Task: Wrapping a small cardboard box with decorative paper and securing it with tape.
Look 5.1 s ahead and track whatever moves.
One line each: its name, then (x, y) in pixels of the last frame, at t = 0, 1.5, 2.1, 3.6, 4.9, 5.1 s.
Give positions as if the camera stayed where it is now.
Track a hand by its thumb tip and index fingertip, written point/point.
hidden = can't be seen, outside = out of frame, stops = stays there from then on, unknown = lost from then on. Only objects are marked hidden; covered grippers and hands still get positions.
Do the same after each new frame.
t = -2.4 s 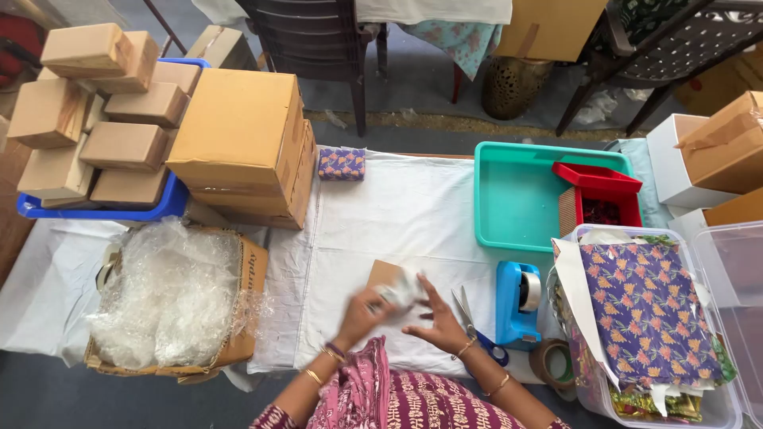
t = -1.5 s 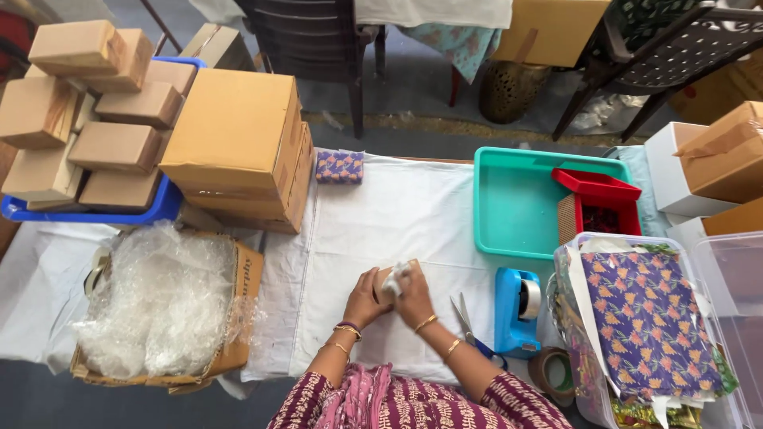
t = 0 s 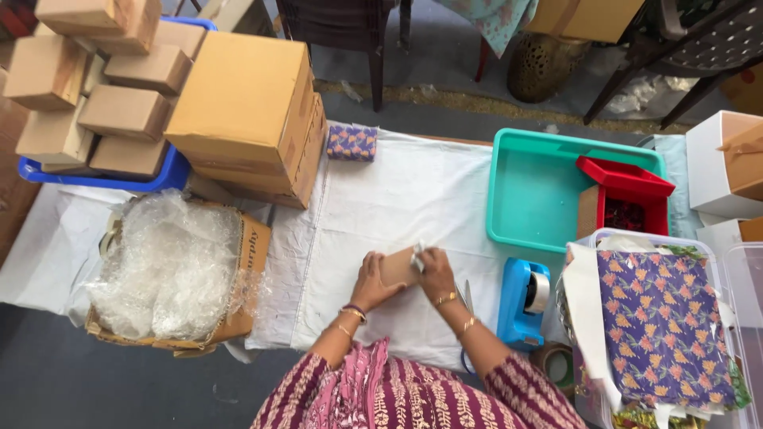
small brown hinged box: (399, 268) (408, 259) (407, 264) (402, 257) (392, 246) (386, 250)
white wiping cloth: (418, 259) (389, 269) (397, 278) (387, 264) (371, 257) (410, 239)
left hand: (402, 288)/(381, 254) (394, 271)/(391, 260) (399, 291)/(383, 252) (388, 276)/(381, 260) (378, 270)/(366, 239) (382, 277)/(366, 240)
right hand: (423, 262)/(418, 251) (397, 278)/(390, 264) (402, 289)/(395, 278) (397, 268)/(388, 255) (373, 271)/(365, 263) (408, 248)/(400, 240)

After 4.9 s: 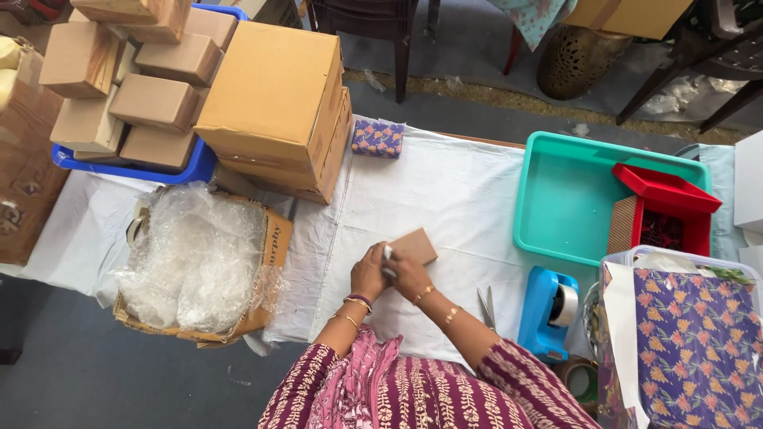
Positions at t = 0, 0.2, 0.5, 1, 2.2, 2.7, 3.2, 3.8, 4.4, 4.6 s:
white wiping cloth: (389, 260) (430, 244) (393, 261) (400, 266) (428, 234) (423, 239) (394, 255) (413, 253) (419, 260) (467, 255)
right hand: (390, 273)/(383, 266) (427, 254)/(420, 245) (400, 274)/(393, 267) (403, 277)/(396, 270) (427, 243)/(421, 235) (424, 249)/(420, 237) (402, 256)/(397, 249) (409, 263)/(408, 254) (417, 269)/(417, 260) (465, 255)/(468, 247)

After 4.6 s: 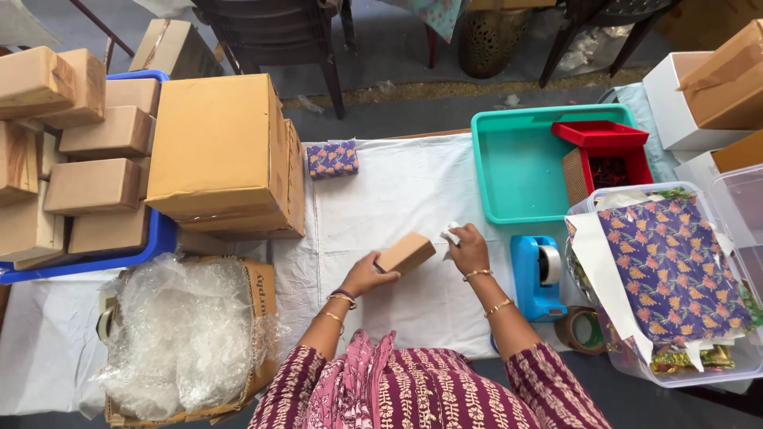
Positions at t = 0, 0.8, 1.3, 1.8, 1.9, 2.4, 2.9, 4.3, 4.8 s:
small brown hinged box: (405, 255) (396, 259) (404, 255) (405, 253) (398, 257) (406, 251) (404, 249) (405, 268) (412, 275)
white wiping cloth: (451, 238) (417, 240) (441, 222) (389, 271) (412, 252) (391, 261) (389, 265) (484, 244) (472, 258)
left hand: (396, 278)/(381, 255) (390, 278)/(384, 259) (393, 269)/(385, 259) (391, 280)/(379, 241) (392, 283)/(380, 241) (392, 280)/(379, 242) (389, 275)/(378, 236) (398, 292)/(387, 251) (401, 296)/(402, 254)
right hand: (449, 239)/(450, 231) (418, 251)/(411, 237) (440, 228)/(440, 217) (399, 282)/(390, 273) (412, 263)/(411, 252) (396, 273)/(390, 266) (397, 279)/(385, 270) (459, 268)/(465, 239) (423, 296)/(422, 254)

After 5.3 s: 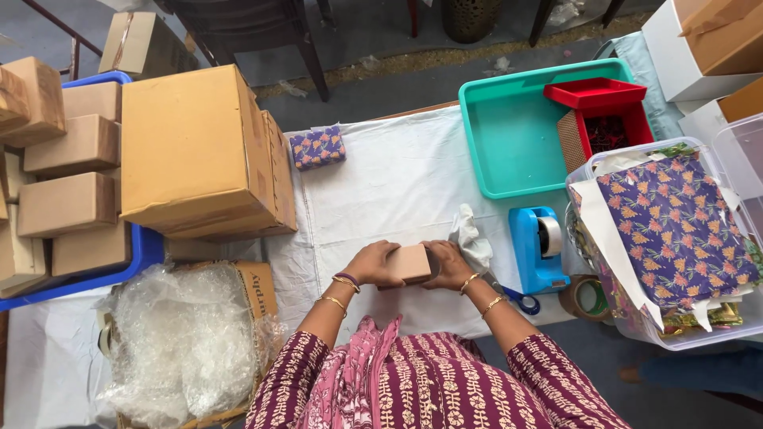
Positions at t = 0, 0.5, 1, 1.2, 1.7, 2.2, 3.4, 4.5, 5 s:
small brown hinged box: (409, 265) (401, 260) (403, 250) (408, 257) (405, 244) (391, 251) (399, 261) (413, 239) (411, 243)
white wiping cloth: (471, 238) (471, 238) (481, 223) (415, 224) (396, 235) (396, 252) (389, 244) (454, 263) (366, 258)
left hand: (399, 284)/(397, 247) (392, 244)/(385, 240) (389, 237)/(386, 244) (402, 238)/(399, 237) (390, 235)/(390, 236) (391, 234)/(384, 221) (377, 236)/(378, 249) (402, 234)/(394, 212) (358, 261)/(364, 244)
right hand: (424, 287)/(421, 243) (424, 286)/(425, 234) (480, 231)/(481, 211) (423, 242)/(420, 229) (395, 244)/(396, 232) (391, 261)/(385, 254) (404, 253)/(395, 241) (459, 263)/(455, 253) (413, 259)/(422, 233)

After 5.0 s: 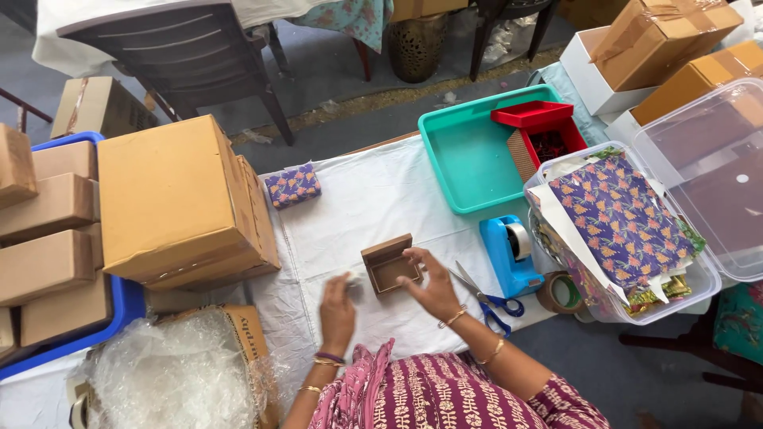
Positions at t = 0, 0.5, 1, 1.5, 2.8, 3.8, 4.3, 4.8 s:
white wiping cloth: (353, 287) (310, 294) stops
green and gold patterned pouch: hidden hidden hidden (636, 288) (639, 274) (515, 214) (425, 246) (434, 238)
left hand: (345, 292)/(350, 274) (361, 294)/(345, 273) (571, 259)/(599, 242) (587, 262)/(619, 225) (582, 265)/(611, 228) (491, 237)/(492, 235) (438, 260)/(435, 266) (420, 251)/(418, 251)
right hand: (400, 281)/(405, 255) (653, 245)/(659, 253) (630, 296)/(630, 289) (605, 301)/(628, 292) (649, 280)/(650, 282) (548, 223)/(553, 203) (456, 238)/(449, 234) (450, 268)/(435, 254)

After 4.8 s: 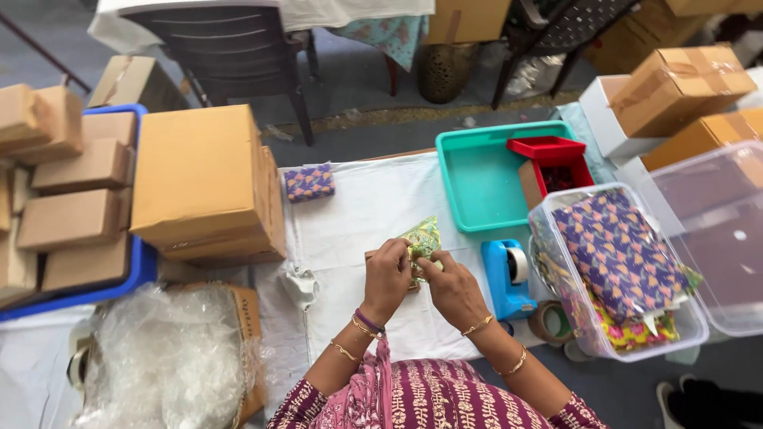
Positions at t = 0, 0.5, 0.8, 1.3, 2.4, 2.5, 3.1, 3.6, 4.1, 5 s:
green and gold patterned pouch: (421, 244) (434, 252) (425, 233) (436, 240) (418, 247) (412, 249) (413, 260) (405, 256) (410, 260) (417, 273)
small dark red string: hidden hidden hidden hidden (498, 200) (476, 210) (422, 249) (419, 249) (411, 259) hidden
left hand: (406, 254)/(404, 254) (436, 266)/(430, 252) (440, 256)/(443, 251) (445, 254)/(446, 250) (413, 260)/(417, 246) (414, 261)/(419, 249) (414, 272)/(415, 253) (414, 278)/(409, 256) (421, 279)/(416, 260) (408, 278)/(420, 256)
right hand: (433, 276)/(420, 260) (532, 193)/(532, 188) (541, 187)/(543, 182) (552, 170)/(551, 164) (520, 148)/(507, 165) (493, 162)/(483, 180) (421, 216)/(420, 231) (430, 213)/(428, 230) (420, 219)/(419, 235) (431, 255)/(419, 246)

